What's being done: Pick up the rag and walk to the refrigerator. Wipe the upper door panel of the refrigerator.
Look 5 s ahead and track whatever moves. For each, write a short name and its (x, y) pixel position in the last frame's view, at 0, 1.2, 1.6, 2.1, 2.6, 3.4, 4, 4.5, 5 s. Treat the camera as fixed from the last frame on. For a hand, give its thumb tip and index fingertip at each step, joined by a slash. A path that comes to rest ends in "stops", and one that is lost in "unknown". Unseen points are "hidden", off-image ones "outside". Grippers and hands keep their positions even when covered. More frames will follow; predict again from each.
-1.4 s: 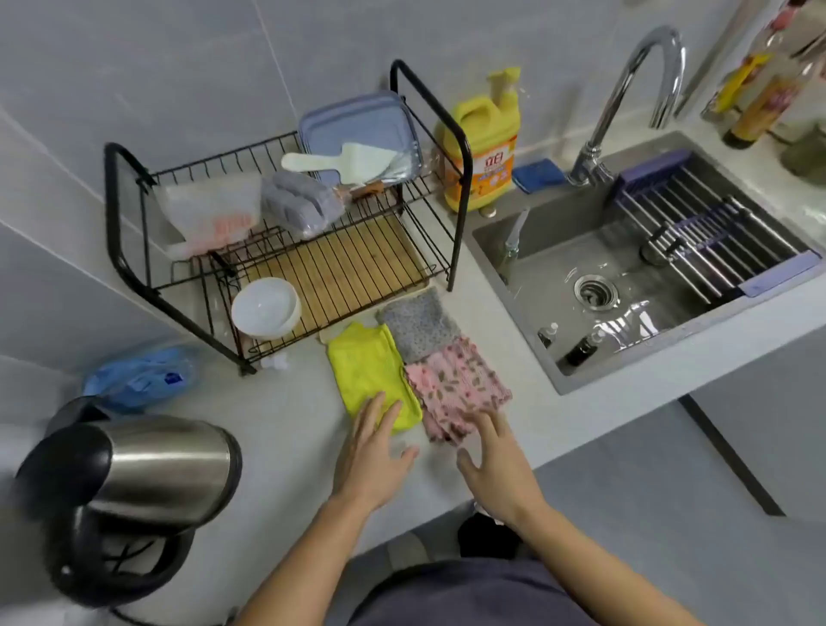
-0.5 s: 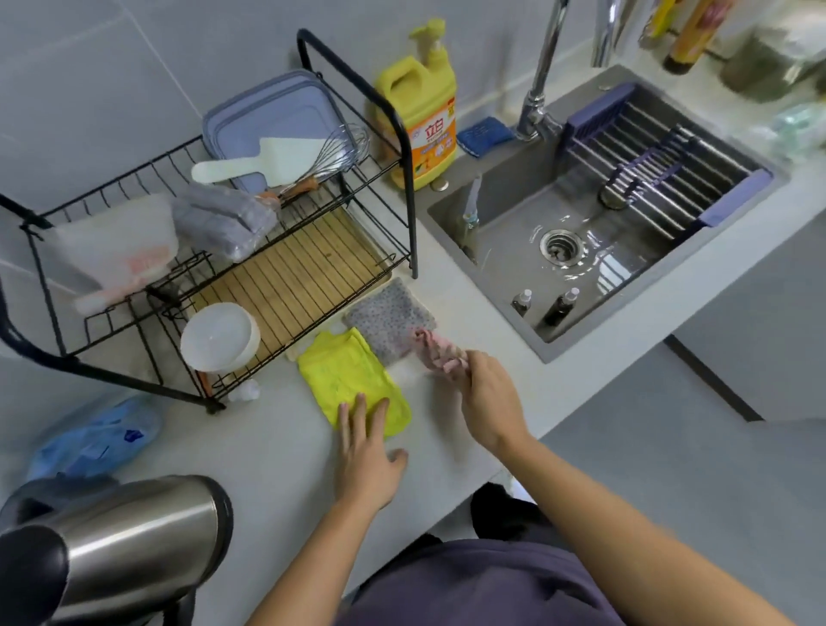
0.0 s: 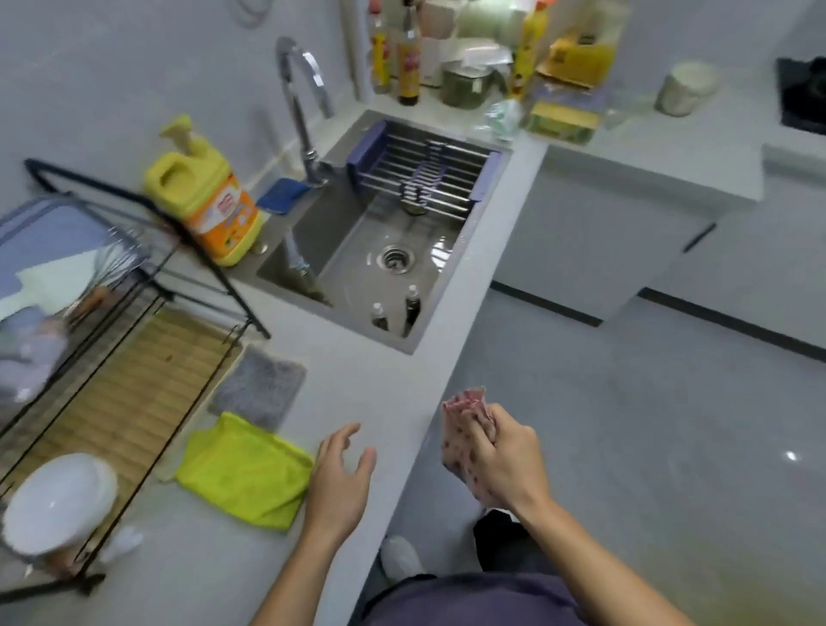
pink patterned rag: (465, 436) outside outside outside outside outside outside hidden hidden
left hand: (366, 453)/(359, 429) (699, 317)/(699, 321) (807, 254)/(810, 261) outside outside outside outside unknown
right hand: (471, 418)/(482, 440) outside outside outside outside outside outside unknown

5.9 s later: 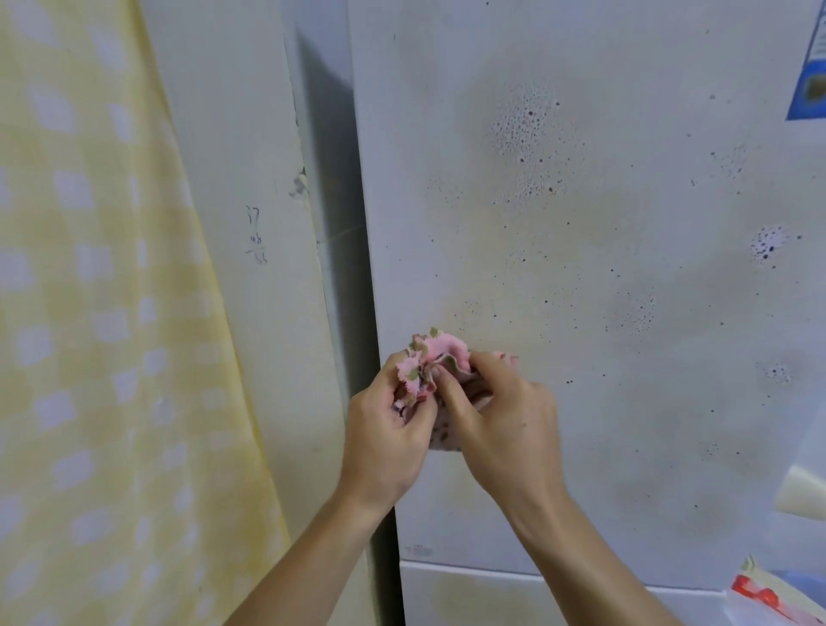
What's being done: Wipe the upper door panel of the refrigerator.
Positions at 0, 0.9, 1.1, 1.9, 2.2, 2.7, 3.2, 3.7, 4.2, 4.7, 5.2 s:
pink patterned rag: (436, 381) (407, 122) (401, 121) (398, 45) (408, 116) (403, 66) (413, 124) (459, 136) outside (560, 143) (647, 16)
left hand: (431, 381)/(440, 360) (295, 103)/(263, 55) (292, 104)/(264, 54) (293, 111)/(265, 55) (294, 116)/(267, 59) (294, 113)/(274, 60) (293, 114)/(277, 57) (331, 127)/(336, 78) (381, 130)/(370, 73) (410, 139)/(407, 71) (454, 120)/(450, 47)
right hand: (441, 366)/(449, 380) (392, 84)/(383, 43) (384, 94)/(400, 40) (351, 33)/outside (363, 123)/(384, 49) (356, 62)/outside (372, 122)/(380, 50) (421, 134)/(446, 67) outside (522, 140)/(558, 65) (598, 13)/outside

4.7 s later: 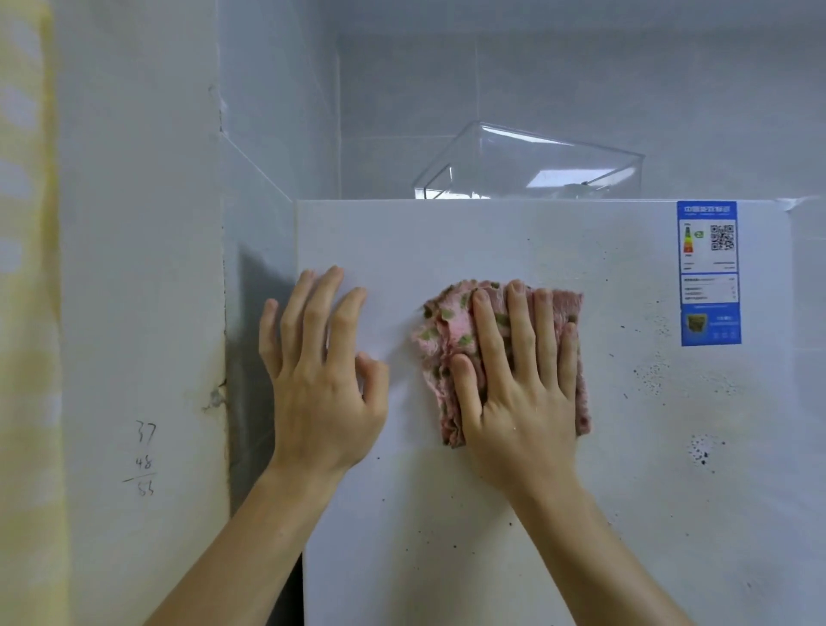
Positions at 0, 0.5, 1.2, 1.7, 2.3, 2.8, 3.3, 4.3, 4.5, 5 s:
pink patterned rag: (505, 361) (559, 267) (626, 241) (665, 359) (711, 350) (742, 259) (761, 411) (719, 451) (683, 381) (517, 481)
left hand: (355, 352)/(353, 291) (400, 335)/(394, 275) (471, 325)/(466, 267) (493, 331)/(475, 273) (501, 329)/(484, 277) (524, 327)/(502, 282) (523, 330)/(502, 281) (484, 373)/(472, 313) (443, 362)/(431, 299) (383, 383)/(374, 325)
right hand: (468, 356)/(493, 295) (521, 261)/(551, 201) (602, 228)/(622, 174) (636, 351)/(654, 296) (682, 347)/(709, 292) (724, 245)/(737, 194) (734, 406)/(762, 352) (692, 446)/(699, 399) (658, 371)/(666, 322) (485, 484)/(487, 422)

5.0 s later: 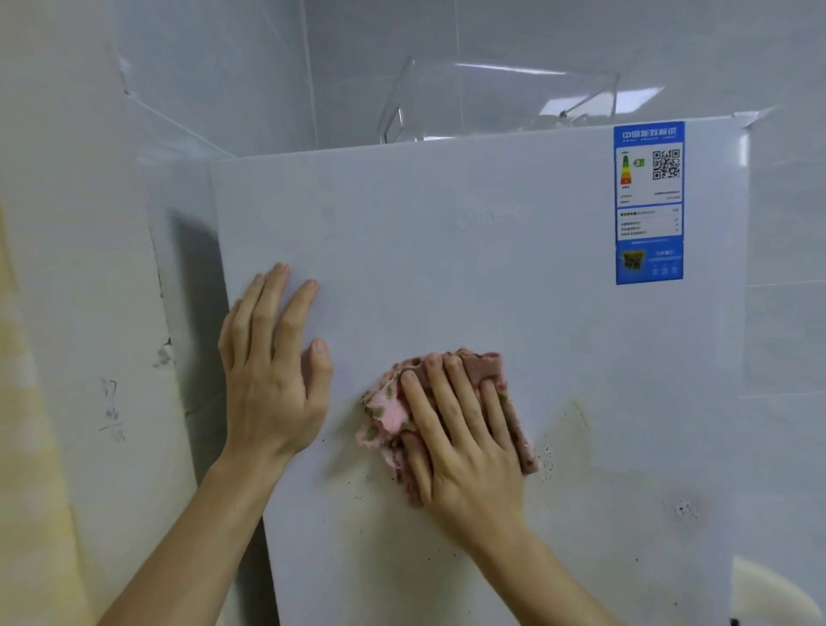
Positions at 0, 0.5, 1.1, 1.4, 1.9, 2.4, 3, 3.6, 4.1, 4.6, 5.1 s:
pink patterned rag: (445, 421) (390, 330) (345, 366) (298, 395) (304, 403) (330, 524) (370, 497) (467, 358) (529, 385) (546, 532) (617, 347)
left hand: (313, 336)/(302, 281) (263, 367)/(258, 312) (212, 387)/(214, 323) (191, 398)/(193, 334) (190, 398)/(186, 337) (198, 396)/(190, 337) (263, 402)/(260, 345) (347, 405)/(335, 341) (403, 408)/(407, 344) (438, 413)/(448, 346) (502, 425)/(478, 358)
right hand: (417, 424)/(417, 368) (366, 319)/(377, 270) (320, 354)/(318, 336) (273, 393)/(269, 364) (281, 395)/(267, 376) (315, 514)/(300, 502) (391, 471)/(375, 467) (490, 347)/(481, 331) (559, 374)/(532, 358) (572, 513)/(552, 503) (644, 357)/(632, 328)

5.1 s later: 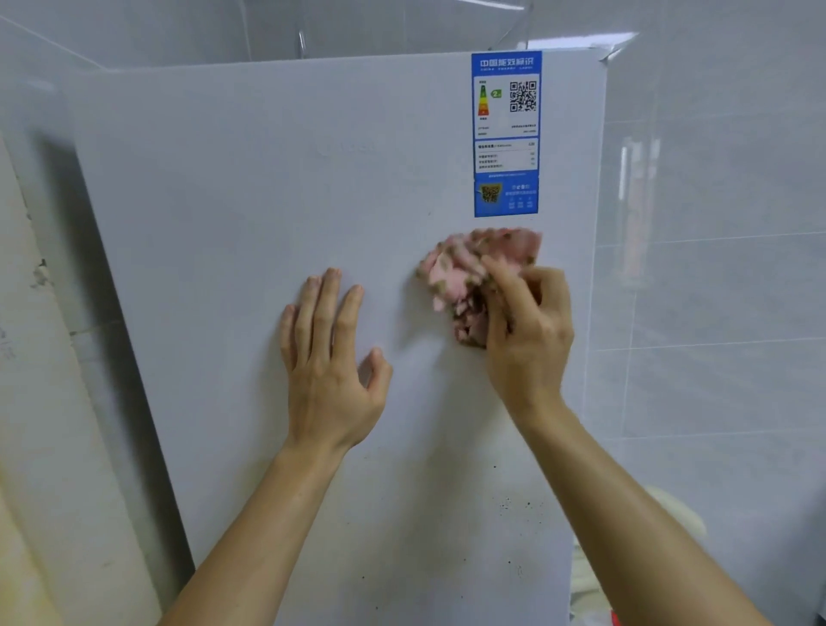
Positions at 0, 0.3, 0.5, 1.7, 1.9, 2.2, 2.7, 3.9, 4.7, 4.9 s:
pink patterned rag: (478, 278) (475, 435) (529, 302) (447, 334) (439, 322) (399, 189) (371, 311) (551, 332) (532, 451) (490, 426)
left hand: (370, 348)/(347, 286) (374, 353)/(367, 286) (378, 354)/(385, 282) (399, 332)/(398, 275) (369, 317)/(367, 269) (329, 312)/(322, 266) (288, 338)/(285, 279) (389, 325)/(389, 261) (484, 384)/(477, 413) (451, 357)/(454, 382)
right hand: (500, 288)/(490, 259) (491, 423)/(477, 415) (551, 298)/(532, 286) (470, 330)/(458, 307) (469, 305)/(449, 293) (424, 183)/(412, 164) (405, 301)/(390, 287) (569, 338)/(560, 314) (535, 420)/(479, 420) (602, 381)/(496, 401)

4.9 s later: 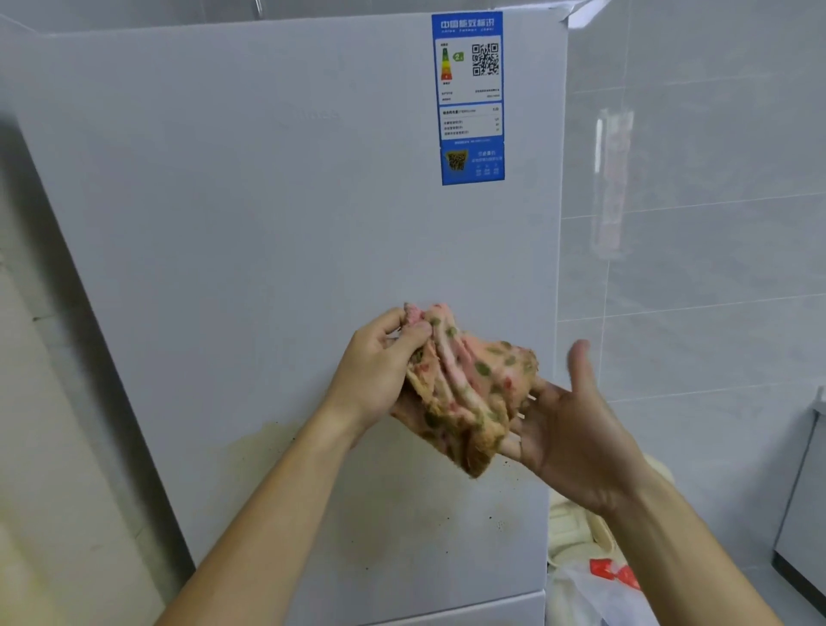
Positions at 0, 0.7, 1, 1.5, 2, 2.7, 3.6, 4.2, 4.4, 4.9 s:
pink patterned rag: (465, 387) (487, 388) (583, 336) (501, 303) (509, 204) (506, 247) (345, 215) (308, 212) (234, 252) (225, 257)
left hand: (424, 324)/(429, 348) (469, 354)/(466, 318) (431, 330)/(442, 303) (386, 292)/(402, 282) (392, 278)/(392, 248) (334, 294)/(330, 257) (234, 302)/(227, 251) (183, 307)/(172, 259) (144, 308)/(134, 262) (138, 327)/(116, 273)
right hand: (568, 339)/(470, 364) (511, 339)/(478, 355) (613, 268)/(588, 285) (491, 294)/(502, 275) (469, 196)/(509, 147) (482, 240)/(515, 192) (318, 214)/(331, 158) (299, 212)/(303, 151) (232, 273)/(206, 217) (217, 263)/(194, 218)

